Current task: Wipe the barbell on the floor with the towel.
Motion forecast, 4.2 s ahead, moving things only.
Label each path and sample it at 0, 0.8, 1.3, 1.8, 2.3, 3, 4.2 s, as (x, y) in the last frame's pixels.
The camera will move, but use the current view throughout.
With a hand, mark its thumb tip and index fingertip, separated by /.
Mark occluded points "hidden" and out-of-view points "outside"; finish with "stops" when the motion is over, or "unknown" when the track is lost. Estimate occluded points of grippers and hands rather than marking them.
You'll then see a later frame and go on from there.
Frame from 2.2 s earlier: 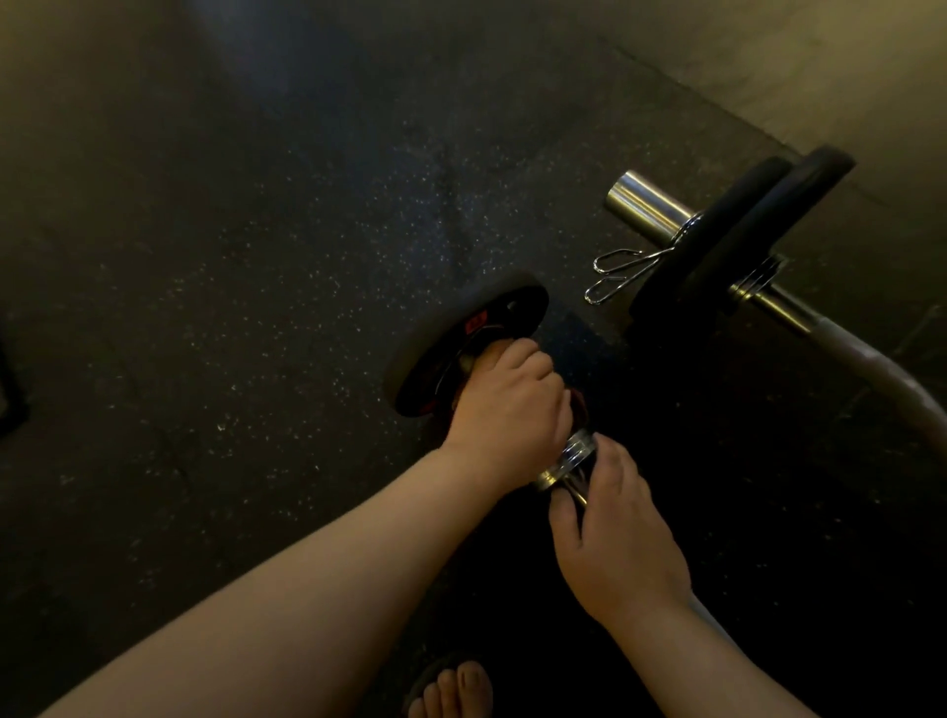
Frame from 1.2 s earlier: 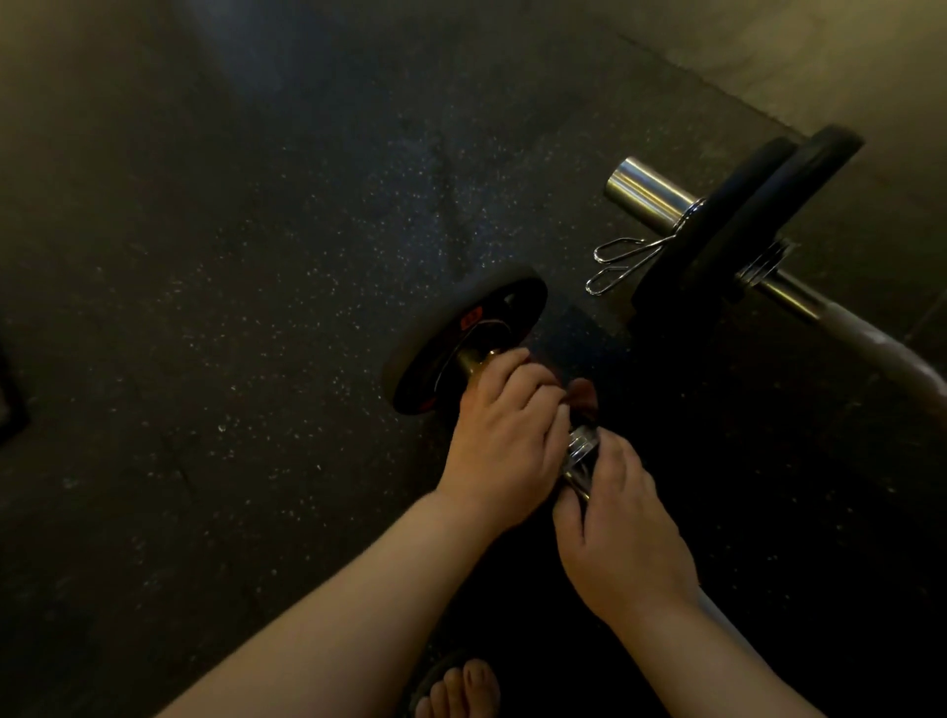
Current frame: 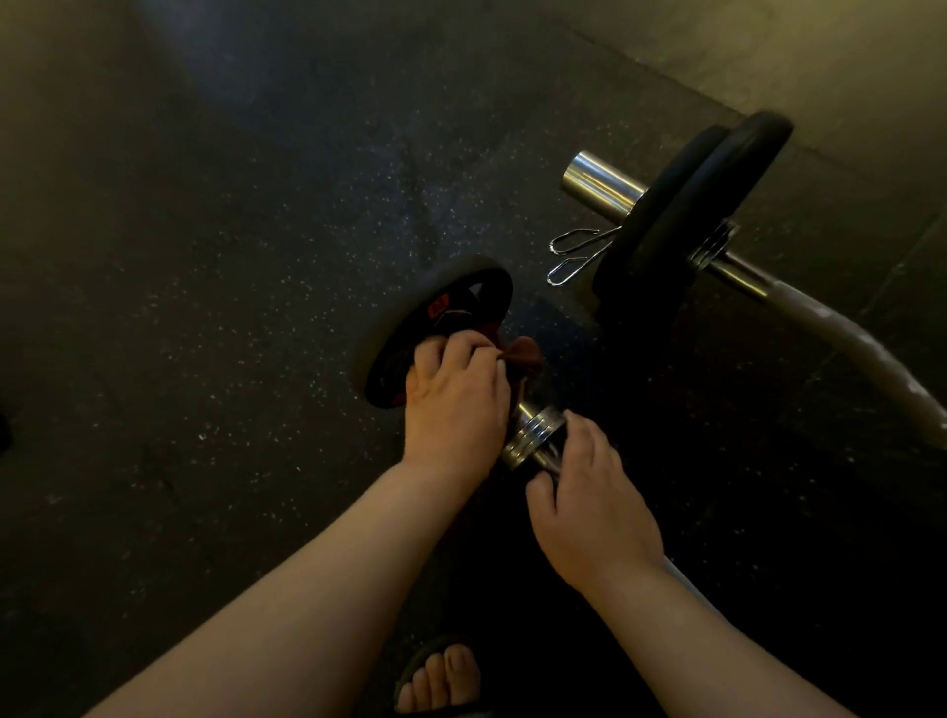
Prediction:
dark red towel: (516, 360) (603, 459) (575, 473) (591, 499) (586, 508) (636, 572) (654, 624)
left hand: (498, 364)/(496, 364) (594, 524)/(607, 483) (553, 496)/(565, 453) (545, 501)/(566, 471) (563, 501)/(591, 481) (590, 493)/(605, 453) (610, 489)/(619, 461)
right hand: (539, 460)/(570, 397) (640, 525)/(651, 477) (573, 520)/(602, 457) (609, 528)/(605, 488) (586, 522)/(601, 461) (642, 569)/(645, 529) (690, 553)/(675, 538)

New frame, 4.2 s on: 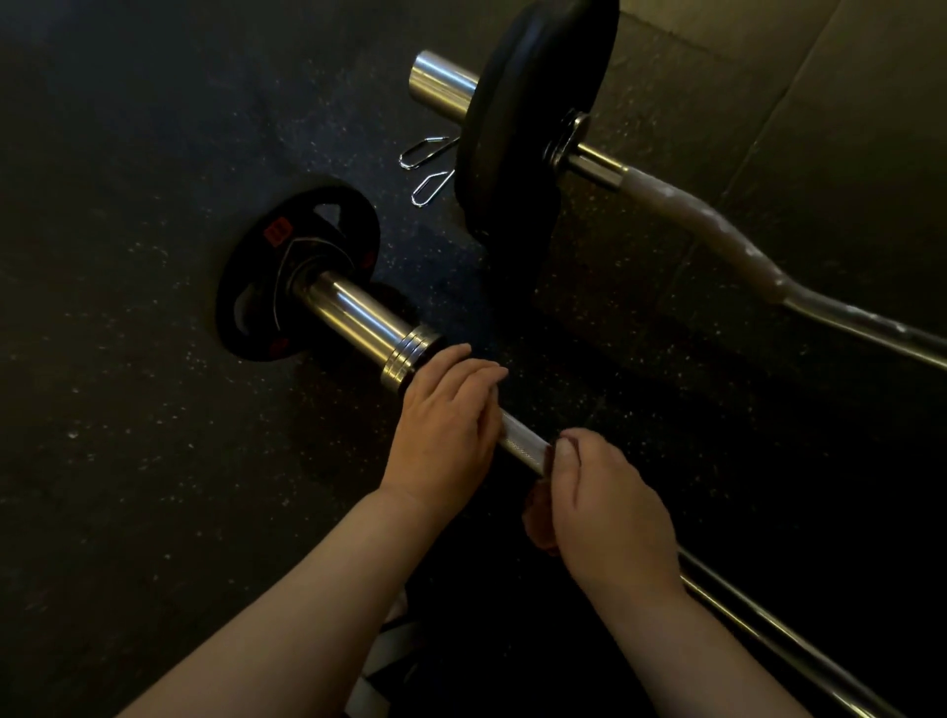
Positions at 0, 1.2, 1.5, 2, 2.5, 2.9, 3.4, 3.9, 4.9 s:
dark red towel: (543, 509) (551, 492) (563, 515) (567, 514) (589, 524) (637, 563) (660, 582) (718, 573) (703, 571)
left hand: (490, 398)/(499, 370) (499, 407)/(508, 391) (496, 407)/(506, 394) (494, 410)/(505, 398) (505, 413)/(513, 404) (530, 422)/(534, 416) (575, 466)/(565, 454) (608, 495)/(606, 487) (656, 530)/(634, 516)
right hand: (565, 439)/(559, 431) (557, 454)/(562, 431) (573, 478)/(570, 448) (588, 473)/(581, 458) (606, 488)/(605, 471) (655, 535)/(650, 511) (682, 542)/(671, 520) (731, 572)/(715, 565) (711, 587)/(716, 560)

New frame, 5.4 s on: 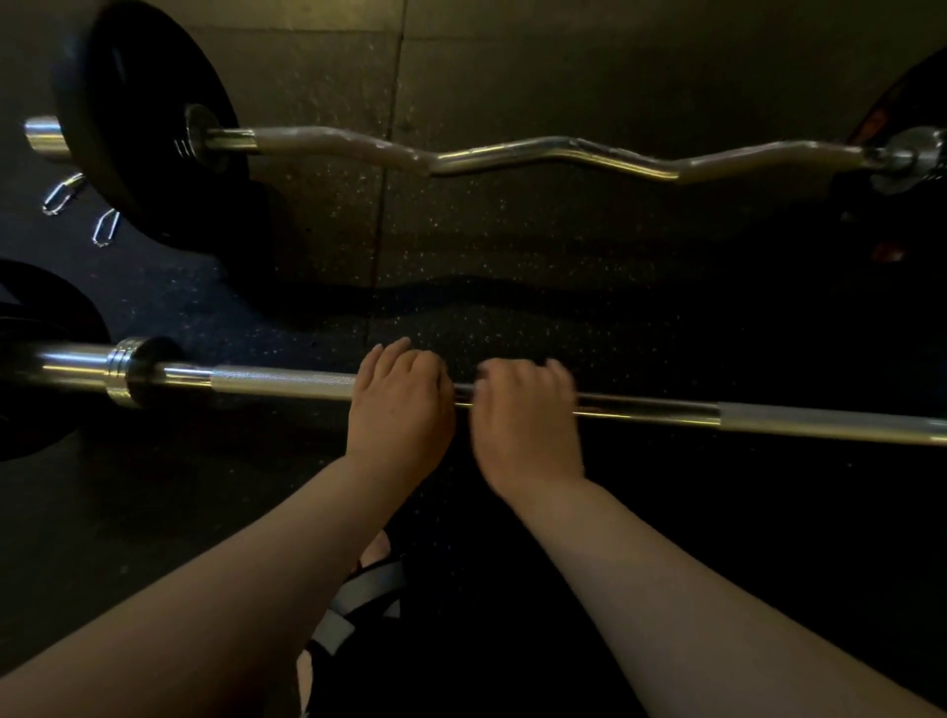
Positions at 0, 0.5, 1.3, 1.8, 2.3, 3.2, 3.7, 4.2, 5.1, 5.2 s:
dark red towel: (481, 376) (487, 387) (483, 402) (573, 383) (519, 377) (597, 379) (604, 376) (563, 392) (666, 436) (754, 393)
left hand: (442, 377)/(441, 380) (433, 383)/(435, 388) (383, 380)/(391, 374) (415, 384)/(420, 379) (447, 389)/(451, 379) (515, 385)/(513, 381) (505, 414)/(507, 359) (536, 369)/(524, 334) (578, 380)/(556, 343) (588, 382)/(568, 343)
right hand: (484, 378)/(488, 368) (491, 394)/(498, 370) (495, 378)/(507, 359) (491, 394)/(501, 369) (521, 381)/(519, 367) (602, 387)/(595, 375) (527, 425)/(532, 378) (573, 401)/(566, 380) (699, 393)/(687, 380) (686, 395)/(677, 383)

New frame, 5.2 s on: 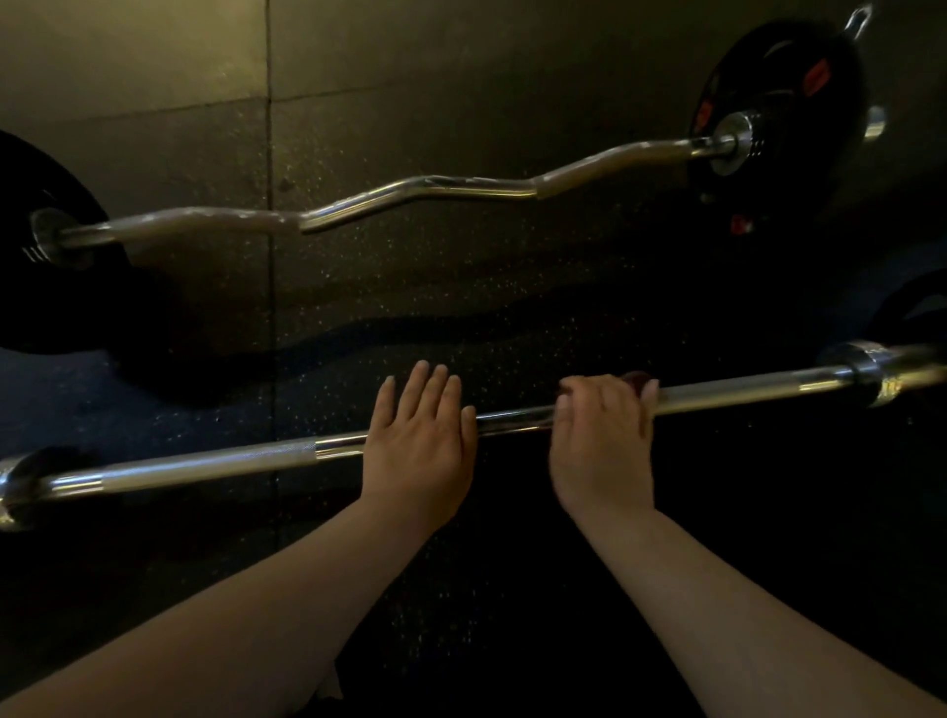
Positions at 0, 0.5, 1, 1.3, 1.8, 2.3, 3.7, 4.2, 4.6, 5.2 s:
dark red towel: (629, 385) (537, 393) (455, 411) (467, 409) (388, 420) (318, 456) (533, 440) (605, 438) (617, 417) (736, 373)
left hand: (470, 409)/(457, 371) (481, 403)/(468, 369) (432, 399)/(423, 369) (398, 405)/(391, 380) (352, 415)/(348, 384) (275, 420)/(267, 393) (452, 408)/(446, 381) (546, 381)/(537, 351) (581, 395)/(560, 368) (607, 393)/(582, 364)
right hand: (568, 400)/(566, 388) (539, 406)/(536, 394) (460, 415)/(458, 405) (466, 415)/(473, 400) (383, 426)/(394, 417) (320, 450)/(333, 422) (549, 418)/(531, 400) (616, 403)/(598, 380) (642, 418)/(621, 383) (687, 394)/(667, 379)

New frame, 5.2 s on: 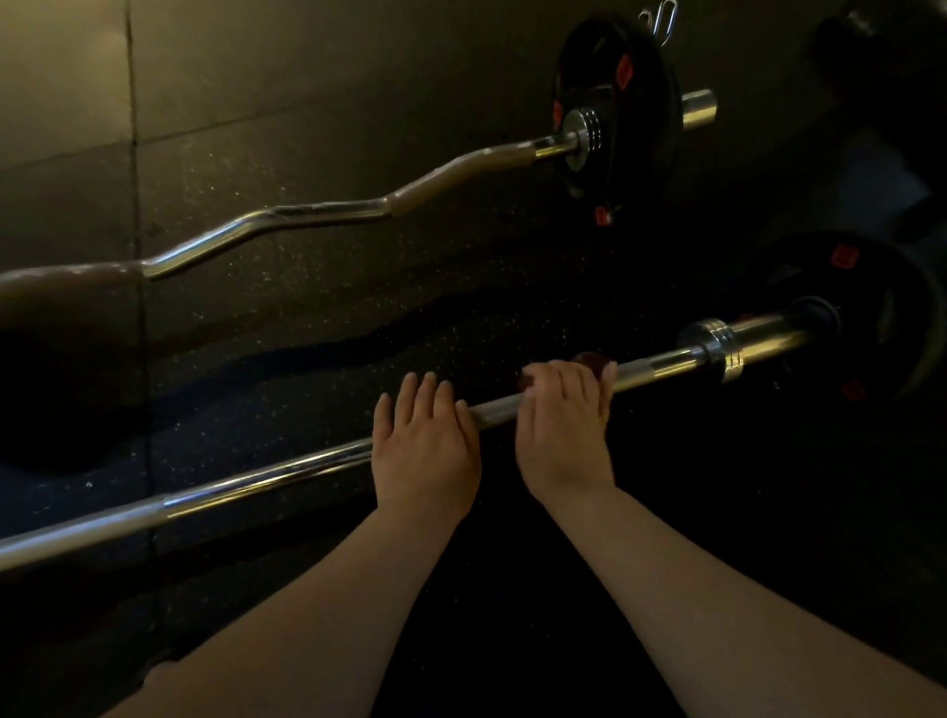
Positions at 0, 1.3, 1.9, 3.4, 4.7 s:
dark red towel: (582, 366) (610, 356) (522, 373) (445, 406) (516, 418)
left hand: (460, 403)/(445, 375) (466, 410)/(451, 377) (445, 405)/(429, 378) (406, 423)/(391, 390) (423, 417)/(411, 392)
right hand: (534, 394)/(526, 379) (608, 377)/(602, 354) (493, 415)/(480, 388) (452, 411)/(455, 398) (532, 388)/(528, 381)

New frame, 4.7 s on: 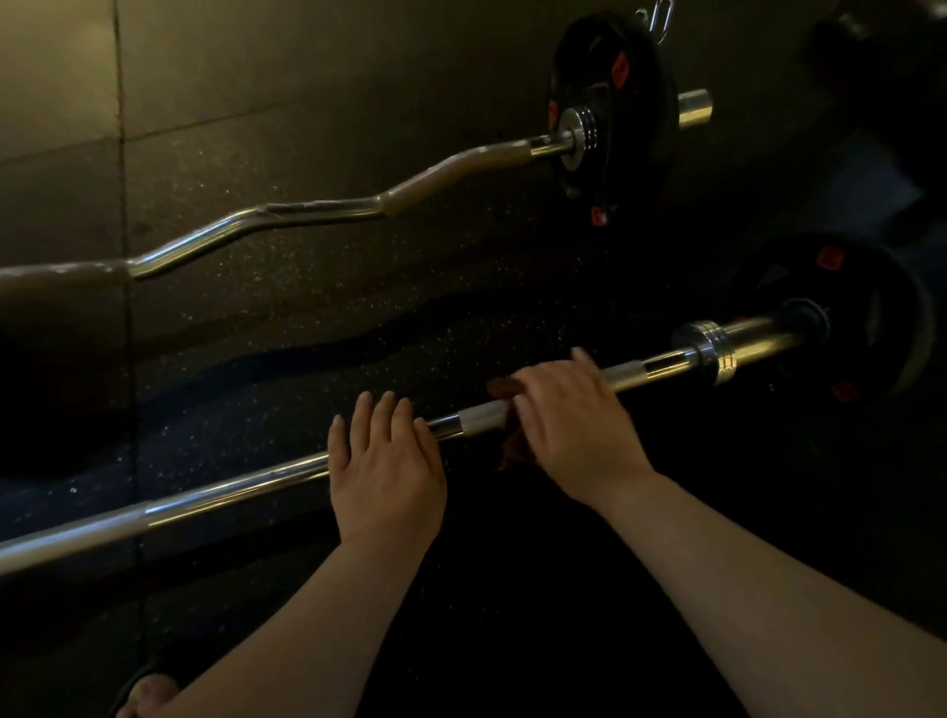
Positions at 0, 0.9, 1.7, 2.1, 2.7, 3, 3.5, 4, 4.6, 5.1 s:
dark red towel: (512, 422) (455, 401) (309, 62) outside outside outside outside (461, 71) (501, 95) (505, 130)
left hand: (417, 421)/(405, 395) (406, 424)/(395, 398) (251, 29)/(264, 64) outside (319, 2)/outside outside outside (410, 35)/(438, 22) (440, 141)/(462, 112) (462, 174)/(465, 139)
right hand: (528, 392)/(524, 384) (461, 430)/(454, 402) (278, 11)/(312, 67) outside outside outside outside outside/(475, 50) (507, 65)/(513, 61) (511, 133)/(508, 118)

